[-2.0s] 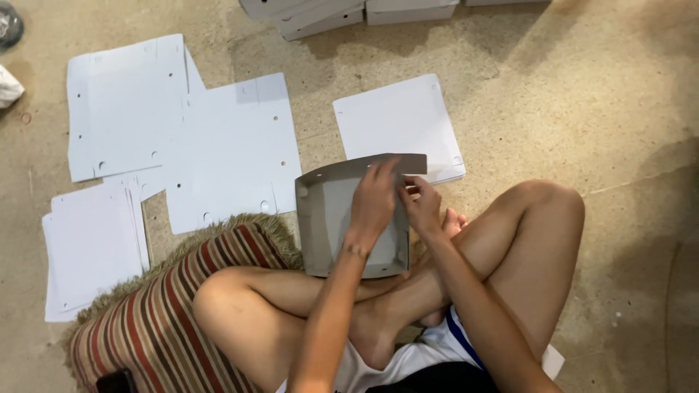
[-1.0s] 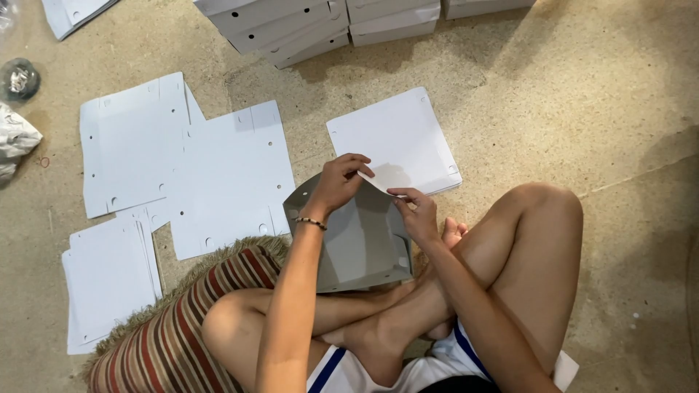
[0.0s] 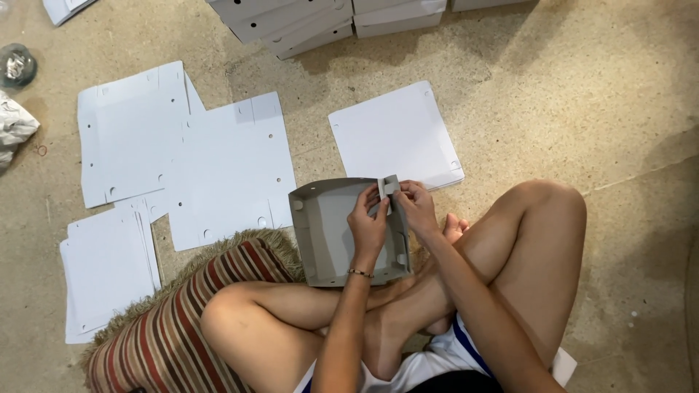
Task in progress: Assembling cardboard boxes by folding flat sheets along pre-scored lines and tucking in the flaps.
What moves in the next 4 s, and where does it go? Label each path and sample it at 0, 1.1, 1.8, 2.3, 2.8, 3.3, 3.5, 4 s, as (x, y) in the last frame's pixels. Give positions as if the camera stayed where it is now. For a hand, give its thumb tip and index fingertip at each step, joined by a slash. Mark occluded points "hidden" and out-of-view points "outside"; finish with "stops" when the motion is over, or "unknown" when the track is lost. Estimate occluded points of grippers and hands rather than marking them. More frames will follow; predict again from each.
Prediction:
grey cardboard box base: (347, 231) (343, 229) (328, 215) (333, 211) (327, 196) (324, 188) (323, 187) (319, 155)
white cardboard box lid: (395, 138) (395, 138) (395, 138) (395, 150) (491, 126) (540, 141) (545, 145) (533, 153)
stack of white lid sheets: (396, 140) (396, 140) (396, 140) (395, 151) (492, 127) (540, 144) (545, 147) (533, 155)
left hand: (385, 198)/(375, 186) (385, 197)/(377, 182) (372, 193)/(355, 178) (284, 246)/(270, 231) (287, 251)/(283, 239) (298, 239)/(289, 231) (297, 239)/(292, 232) (304, 214)/(291, 204)
right hand: (395, 191)/(393, 190) (387, 197)/(380, 197) (403, 185)/(405, 167) (420, 173)/(455, 153) (540, 141)/(565, 135) (608, 157)/(618, 155) (602, 159)/(622, 161) (575, 184)/(606, 173)

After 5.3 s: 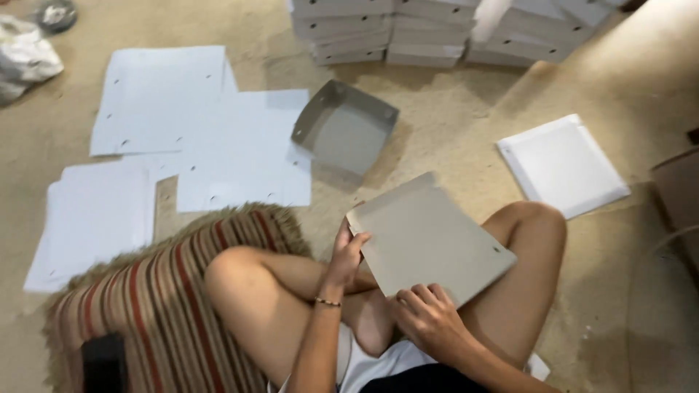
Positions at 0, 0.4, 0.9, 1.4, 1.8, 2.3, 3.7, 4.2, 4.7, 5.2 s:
white cardboard box lid: (430, 242) (409, 238) (392, 195) (390, 211) (449, 236) (451, 235) (435, 233) (426, 206) (429, 241) (451, 219)
left hand: (369, 229)/(362, 203) (349, 229)/(347, 208) (338, 232)/(327, 229) (367, 264)/(360, 263) (466, 320)/(460, 303) (470, 251)/(468, 243) (483, 280)/(474, 272) (475, 303)/(471, 282) (432, 244)/(430, 240) (473, 290)/(468, 282)
right hand: (394, 314)/(392, 297) (474, 245)/(491, 226) (438, 267)/(436, 259) (440, 246)/(457, 227) (490, 235)/(517, 214) (487, 257)/(486, 247) (515, 289)/(484, 282) (486, 243)/(504, 230) (453, 278)/(449, 258) (481, 285)/(474, 281)

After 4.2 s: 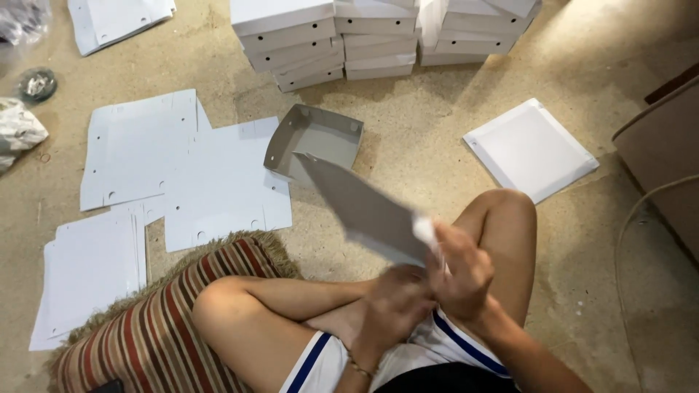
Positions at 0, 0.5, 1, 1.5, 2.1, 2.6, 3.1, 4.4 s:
white cardboard box lid: (368, 213) (377, 245) (395, 221) (392, 231) (387, 238) (394, 243) (384, 264) (349, 273)
left hand: (428, 297)/(426, 277) (378, 248)/(378, 244) (422, 285)/(420, 278) (421, 291)/(418, 292) (429, 298)/(421, 299) (418, 304)/(414, 298) (435, 341)/(428, 342) (388, 297)/(385, 297)
right hand: (429, 238)/(440, 224) (405, 277)/(398, 259) (434, 279)/(429, 276) (432, 303)/(430, 304) (434, 312)/(432, 304) (416, 340)/(421, 313) (439, 308)/(444, 275) (404, 297)/(399, 289)

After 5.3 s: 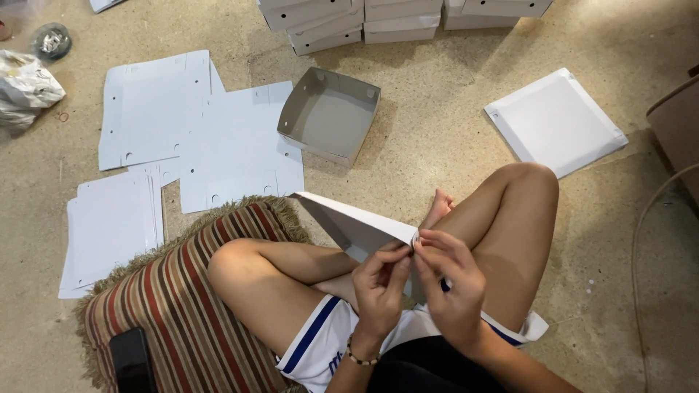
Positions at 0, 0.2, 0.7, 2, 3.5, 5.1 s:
white cardboard box lid: (363, 231) (365, 221) (422, 241) (391, 205) (375, 214) (492, 174)
left hand: (407, 259)/(410, 251) (416, 255)/(410, 248) (482, 308)/(492, 307) (437, 264)/(429, 236) (425, 269)/(404, 250) (376, 170)/(354, 153)
right hand: (417, 260)/(414, 246) (413, 278)/(416, 248) (431, 210)/(437, 180) (442, 243)/(438, 244) (429, 270)/(421, 251) (539, 220)/(538, 193)

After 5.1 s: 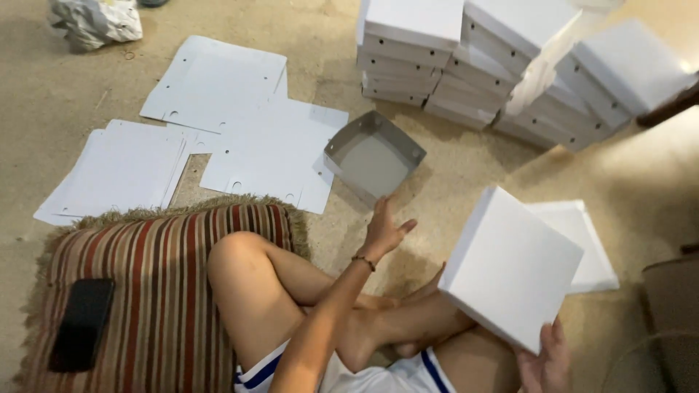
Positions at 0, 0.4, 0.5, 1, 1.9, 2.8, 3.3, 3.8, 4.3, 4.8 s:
grey cardboard box base: (375, 156) (374, 176) (369, 197) (386, 258) (386, 257) (390, 234) (387, 233) (393, 222) (396, 232) (396, 239)
white cardboard box lid: (511, 267) (474, 264) (450, 255) (417, 221) (390, 235) (392, 219) (390, 220) (394, 217) (396, 228) (396, 235)
left hand: (413, 221)/(396, 198) (351, 221)/(355, 221) (338, 237)/(345, 236) (355, 246)/(353, 231) (346, 236)/(339, 227) (349, 231)/(339, 222) (352, 226)/(335, 213) (399, 185)/(389, 169) (399, 197)/(391, 190) (391, 197)/(380, 189)
right hand: (544, 326)/(548, 301) (506, 305)/(506, 300) (493, 296)/(493, 278) (454, 249)/(459, 237) (411, 268)/(430, 264) (419, 254)/(430, 252) (420, 247)/(437, 246) (429, 187)/(434, 191) (431, 194)/(431, 194) (425, 196)/(427, 194)

